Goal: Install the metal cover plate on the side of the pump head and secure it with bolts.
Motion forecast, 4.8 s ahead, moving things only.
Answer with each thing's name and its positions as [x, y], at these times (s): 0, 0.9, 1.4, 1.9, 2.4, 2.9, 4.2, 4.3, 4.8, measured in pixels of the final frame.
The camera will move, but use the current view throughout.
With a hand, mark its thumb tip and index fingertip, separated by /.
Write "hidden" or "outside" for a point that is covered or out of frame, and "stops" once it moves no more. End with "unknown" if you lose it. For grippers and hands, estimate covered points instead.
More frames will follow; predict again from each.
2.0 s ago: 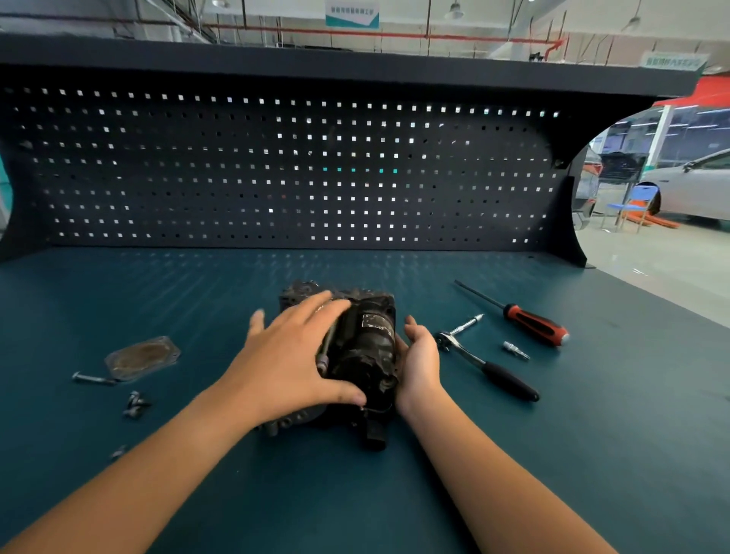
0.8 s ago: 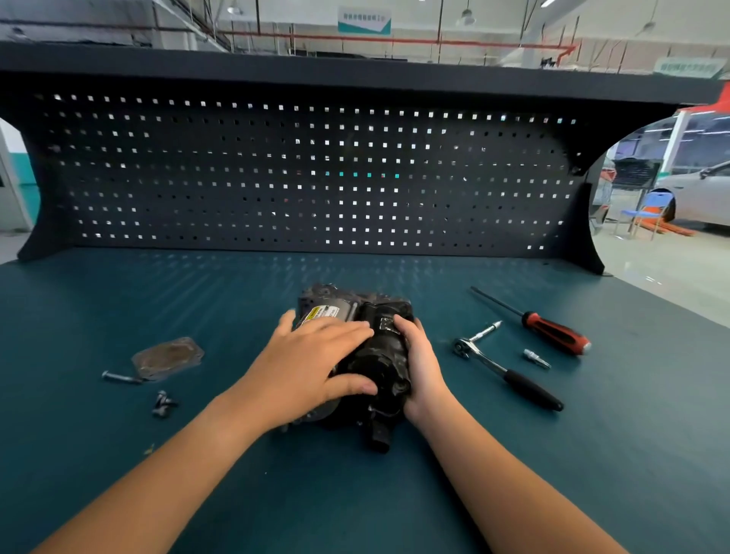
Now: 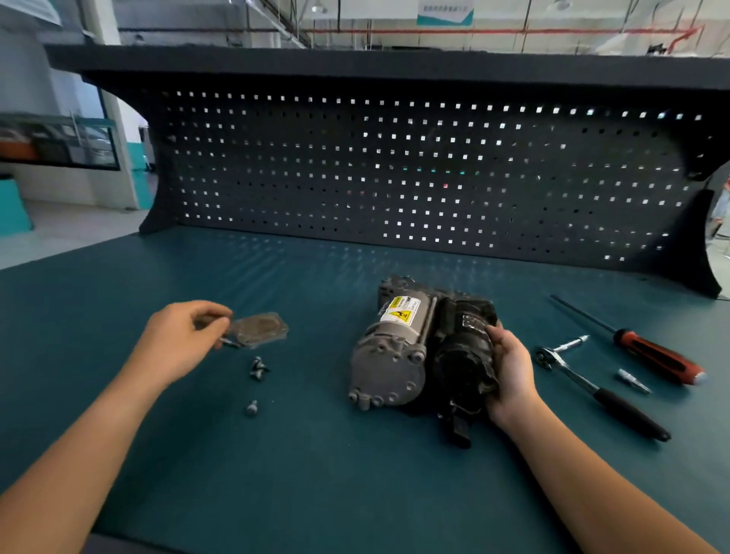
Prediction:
long silver bolt: [227, 342] [275, 281] [491, 311] [502, 323] hidden hidden [490, 319] stops
black-handled ratchet wrench with extension bar: [579, 378] [579, 378] [579, 378] [579, 378] [579, 378] [579, 378] [374, 345] [369, 350] [351, 390]
short chrome socket bit: [582, 339] [582, 339] [582, 339] [582, 339] [582, 339] [582, 339] [433, 241] [426, 261] [492, 407]
left hand: [220, 322]/[231, 317] [275, 299]/[268, 294] [491, 326]/[483, 322] [501, 338]/[493, 333] [492, 319]/[486, 286] [492, 324]/[496, 299] [456, 317]/[460, 292] [430, 330]/[463, 314] [381, 360]/[409, 423]
right hand: [473, 328]/[458, 311] [471, 323]/[473, 304] [473, 326]/[482, 307] [474, 328]/[483, 308] [473, 324]/[478, 303] [479, 331]/[476, 306] [469, 415]/[446, 414] [533, 359]/[514, 359] [468, 419]/[458, 388]

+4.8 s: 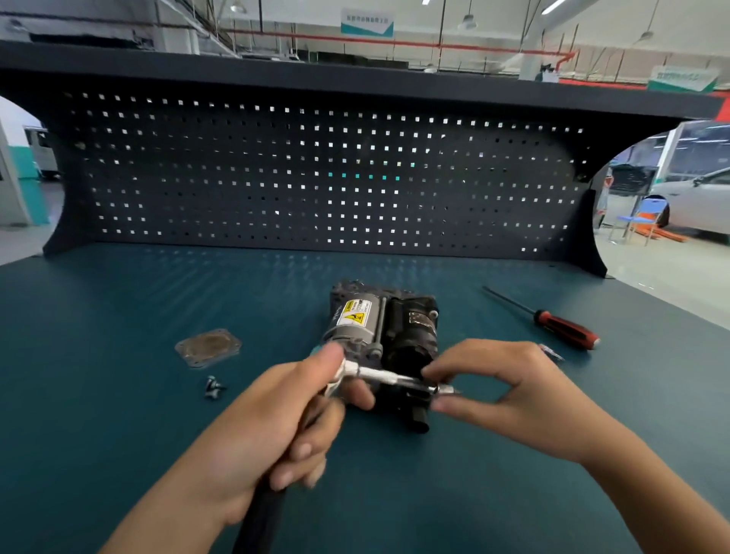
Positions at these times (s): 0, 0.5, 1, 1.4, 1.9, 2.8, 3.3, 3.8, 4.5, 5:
black-handled ratchet wrench with extension bar: [319, 394] [301, 399] [284, 399] [268, 346] [243, 373] [231, 476] [167, 259] [267, 350] [345, 412] [332, 431]
short chrome socket bit: [444, 391] [446, 402] [450, 428] [447, 378] [460, 408] hidden hidden [521, 342] stops
chrome socket bit with long tip: [551, 353] [551, 353] [551, 353] [551, 353] [551, 353] [551, 353] [551, 353] [548, 352] [543, 350] [475, 323]
left hand: [352, 360]/[379, 413] [316, 357]/[354, 372] [347, 393]/[325, 412] [332, 338]/[304, 362] [336, 372]/[284, 388] [329, 488]/[280, 498] [246, 282]/[224, 311] [273, 270]/[252, 293] [359, 378]/[368, 382] [384, 393]/[400, 408]
right hand: [427, 403]/[416, 377] [418, 410]/[416, 409] [424, 414]/[440, 428] [419, 360]/[434, 389] [414, 406]/[434, 431] outside/[445, 548] [523, 254]/[547, 288] [526, 337]/[517, 325] [559, 350]/[553, 350] [475, 331]/[468, 327]

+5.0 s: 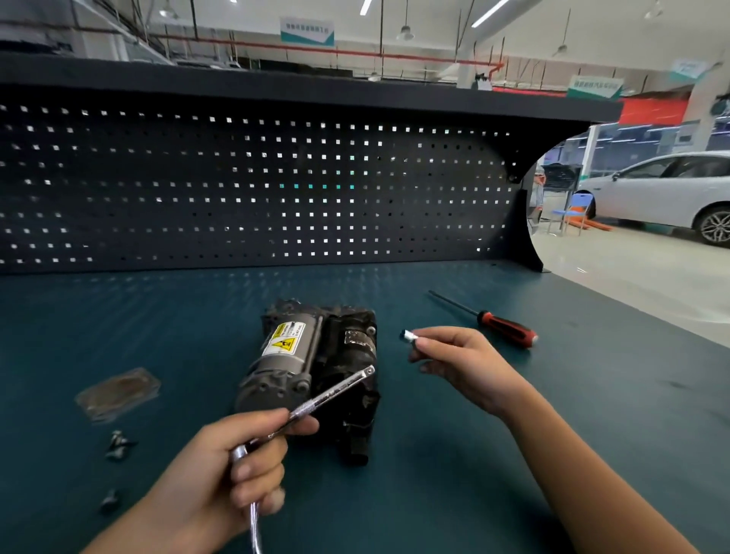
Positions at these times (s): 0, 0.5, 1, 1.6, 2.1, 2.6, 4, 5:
black-handled ratchet wrench with extension bar: [248, 489] [246, 494] [243, 494] [226, 494] [229, 491] [195, 482] [207, 506] [402, 430]
chrome socket bit with long tip: [412, 337] [372, 349] [370, 339] [365, 348] [366, 346] [315, 312] [318, 344] [413, 332]
left hand: [300, 440]/[321, 454] [276, 411]/[308, 426] [275, 413]/[306, 427] [283, 415]/[294, 428] [269, 409]/[294, 430] [198, 418]/[253, 391] [193, 476]/[265, 422] [472, 468]/[452, 432]
right hand: [410, 346]/[403, 343] [374, 359]/[358, 344] [368, 346]/[356, 341] [354, 360]/[348, 348] [358, 366]/[347, 353] [332, 427]/[342, 344] [322, 405]/[328, 361] [405, 319]/[390, 370]

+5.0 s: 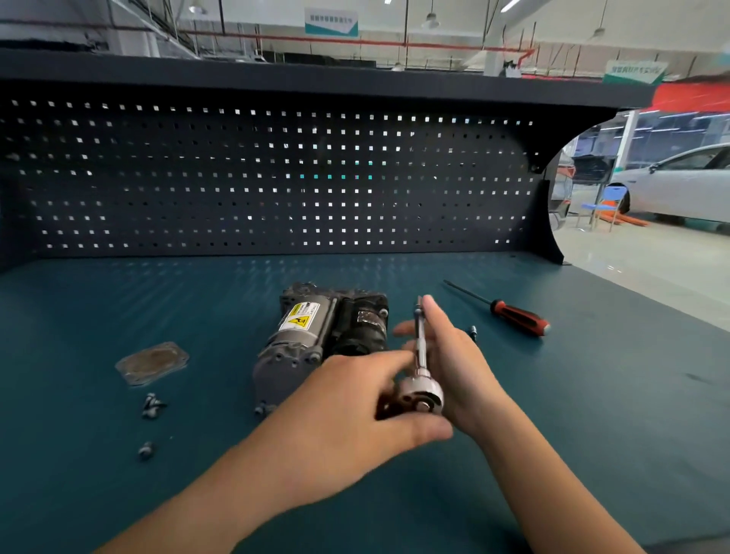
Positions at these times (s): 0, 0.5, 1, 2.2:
black-handled ratchet wrench with extension bar: [405, 395] [342, 371] [385, 378] [366, 337]
chrome socket bit with long tip: [420, 308] [399, 305] [395, 319] hidden
left hand: [463, 424]/[448, 394] [324, 348]/[303, 346] [397, 358]/[362, 321] [277, 243]/[305, 277]
right hand: [414, 298]/[397, 344] [381, 311]/[381, 329] [383, 322]/[396, 343] [377, 316]/[386, 333]

